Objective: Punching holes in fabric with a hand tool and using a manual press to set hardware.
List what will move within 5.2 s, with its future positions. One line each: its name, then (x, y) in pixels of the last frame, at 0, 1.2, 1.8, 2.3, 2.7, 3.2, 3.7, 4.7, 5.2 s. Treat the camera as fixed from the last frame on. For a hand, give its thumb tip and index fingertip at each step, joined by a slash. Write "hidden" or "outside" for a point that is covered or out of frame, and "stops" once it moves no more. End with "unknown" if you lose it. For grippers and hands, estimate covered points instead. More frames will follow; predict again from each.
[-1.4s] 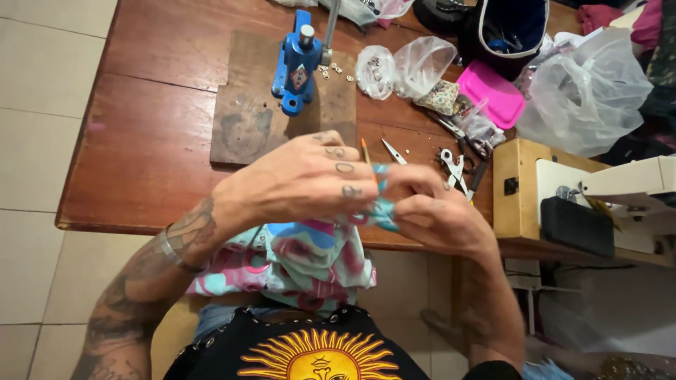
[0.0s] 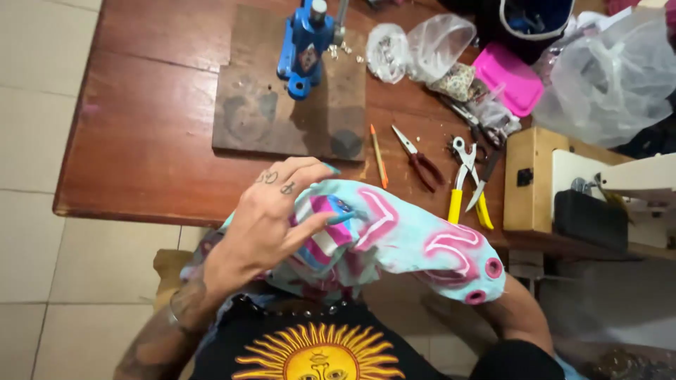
turquoise and pink painted jacket: (375, 241) (371, 243) (358, 244) (309, 230) (304, 220) (297, 218) (297, 227) (303, 238) (313, 232)
left hand: (338, 212)/(332, 176) (332, 230)/(320, 229) (329, 239)/(341, 234) (269, 234)/(269, 237) (269, 235)/(248, 241) (265, 239)/(253, 238) (271, 254)/(245, 251) (310, 240)/(303, 263) (339, 256)/(313, 266)
right hand: (567, 284)/(536, 288) (409, 231)/(393, 229) (380, 282)/(360, 259) (467, 169)/(466, 157) (332, 96)/(332, 79) (289, 77)/(292, 69) (287, 78)/(291, 72) (337, 234)/(331, 244) (347, 242)/(344, 251)

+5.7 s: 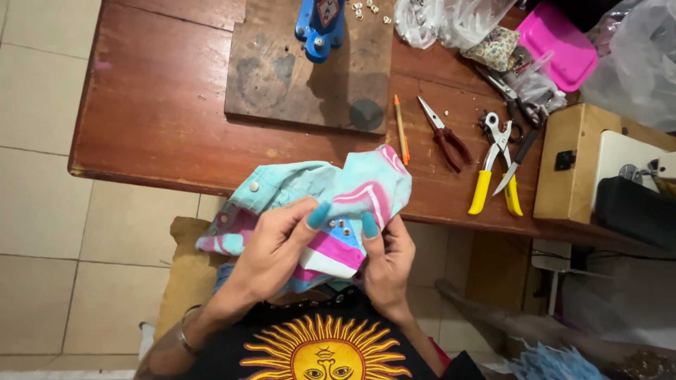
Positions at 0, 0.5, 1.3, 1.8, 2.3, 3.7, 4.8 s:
turquoise and pink painted jacket: (317, 201) (313, 197) (314, 197) (312, 189) (320, 197) (300, 238) (313, 265)
left hand: (327, 215)/(330, 236) (336, 222)/(338, 233) (339, 222)/(339, 239) (335, 210)/(342, 226) (324, 217)/(326, 229) (233, 150)/(279, 147) (317, 214)/(311, 193)
right hand: (366, 224)/(357, 219) (350, 220)/(344, 208) (355, 219)/(348, 218) (363, 218)/(351, 194) (369, 219)/(370, 203) (332, 190)/(345, 173) (350, 202)/(346, 204)

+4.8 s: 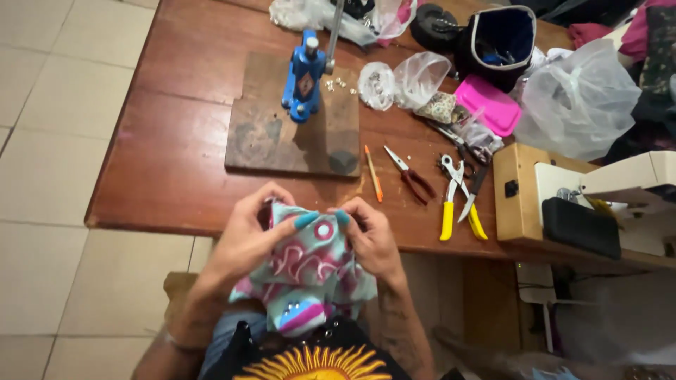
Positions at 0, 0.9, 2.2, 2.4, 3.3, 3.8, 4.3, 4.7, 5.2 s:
turquoise and pink painted jacket: (306, 269) (305, 222) (315, 234) (299, 236) (293, 223) (283, 231) (280, 235) (292, 235) (308, 247)
yellow-handled hole punch pliers: (457, 190) (457, 190) (457, 190) (458, 188) (464, 195) (453, 199) (441, 189) (441, 178) (441, 178)
black-handled knife: (472, 194) (472, 194) (472, 194) (486, 183) (484, 190) (477, 176) (469, 185) stops
left hand: (308, 224)/(303, 208) (299, 173)/(296, 165) (293, 173)/(302, 173) (261, 179)/(275, 171) (261, 174)/(271, 169) (273, 196)/(264, 178) (242, 182)/(242, 172) (267, 183)/(272, 172) (275, 184)/(276, 171)
right hand: (334, 216)/(331, 219) (323, 171)/(325, 163) (445, 206)/(474, 188) (448, 210)/(476, 191) (458, 206)/(488, 209) (460, 205)/(520, 208) (449, 209)/(460, 218) (435, 190)/(440, 178) (345, 243)/(332, 229)

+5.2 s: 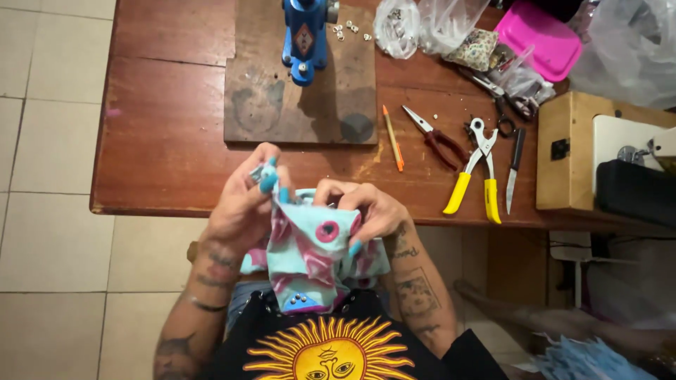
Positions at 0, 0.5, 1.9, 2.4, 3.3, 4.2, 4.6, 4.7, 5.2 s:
turquoise and pink painted jacket: (312, 253) (305, 258) (304, 240) (307, 239) (314, 244) (324, 238) (320, 249) (320, 249) (321, 255)
left hand: (269, 182)/(270, 163) (300, 212)/(301, 200) (280, 179)/(278, 198) (281, 174)/(283, 189) (306, 184)/(306, 190) (299, 189)/(307, 171) (306, 174)/(316, 177) (318, 179)/(327, 182) (326, 197)/(323, 190)
right hand: (354, 249)/(339, 230) (310, 224)/(310, 197) (363, 173)/(351, 153) (345, 177)/(347, 181) (365, 196)/(350, 176) (396, 178)/(395, 193) (408, 193)/(372, 175) (390, 213)/(346, 171) (323, 219)/(330, 223)

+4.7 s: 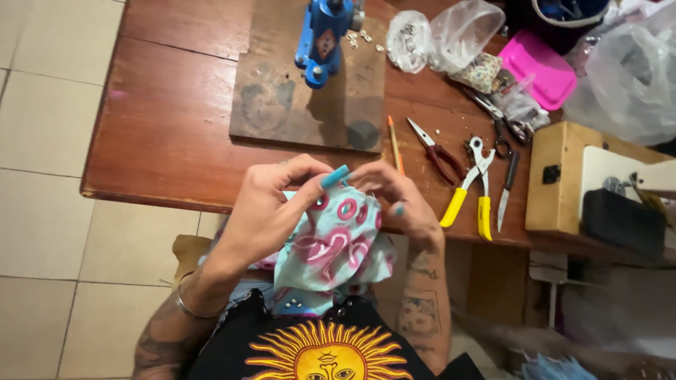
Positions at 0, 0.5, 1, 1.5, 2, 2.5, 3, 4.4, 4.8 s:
turquoise and pink painted jacket: (325, 248) (328, 254) (330, 243) (327, 224) (318, 233) (307, 233) (302, 231) (314, 226) (304, 241)
yellow-handled hole punch pliers: (475, 179) (475, 179) (475, 179) (475, 179) (475, 179) (475, 179) (475, 179) (497, 205) (420, 176)
left hand: (333, 178)/(341, 182) (338, 197)/(336, 190) (317, 187)/(326, 180) (292, 162)/(289, 164) (310, 181)/(295, 126) (270, 154)/(269, 175) (308, 177)/(302, 174) (332, 165)/(346, 174) (343, 183)/(350, 185)
right hand: (398, 219)/(352, 173) (333, 218)/(338, 223) (336, 198)/(348, 208) (365, 217)/(364, 183) (325, 206)/(314, 168) (331, 200)/(328, 175) (331, 154)/(331, 143) (469, 224)/(460, 207) (452, 182)/(467, 146)

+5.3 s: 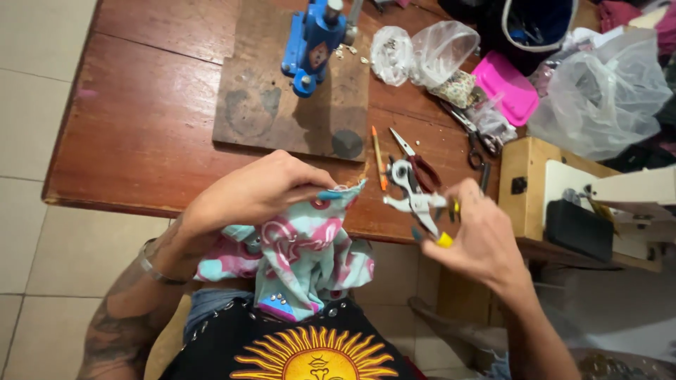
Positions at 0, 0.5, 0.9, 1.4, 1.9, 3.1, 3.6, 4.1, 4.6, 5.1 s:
turquoise and pink painted jacket: (296, 253) (295, 248) (295, 253) (289, 260) (280, 265) (309, 246) (290, 221) (289, 201) (271, 206) (267, 206)
yellow-handled hole punch pliers: (419, 206) (391, 312) (379, 297) (432, 198) (387, 201) (412, 224) (359, 252) (353, 249) (337, 259) (332, 253)
left hand: (327, 195)/(343, 199) (320, 184)/(340, 188) (319, 206)/(338, 189) (328, 221)/(353, 202) (326, 216)/(339, 210) (293, 244)/(285, 236) (320, 138)/(306, 127) (322, 249)/(323, 239) (297, 235)/(294, 231) (302, 243)/(292, 236)
right hand: (425, 246)/(446, 203) (393, 331)/(385, 322) (376, 319)/(338, 294) (458, 195)/(452, 159) (421, 183)/(414, 162) (423, 245)/(417, 238) (349, 273)/(351, 280) (341, 267)/(346, 286) (325, 301)/(321, 283) (329, 286)/(320, 277)

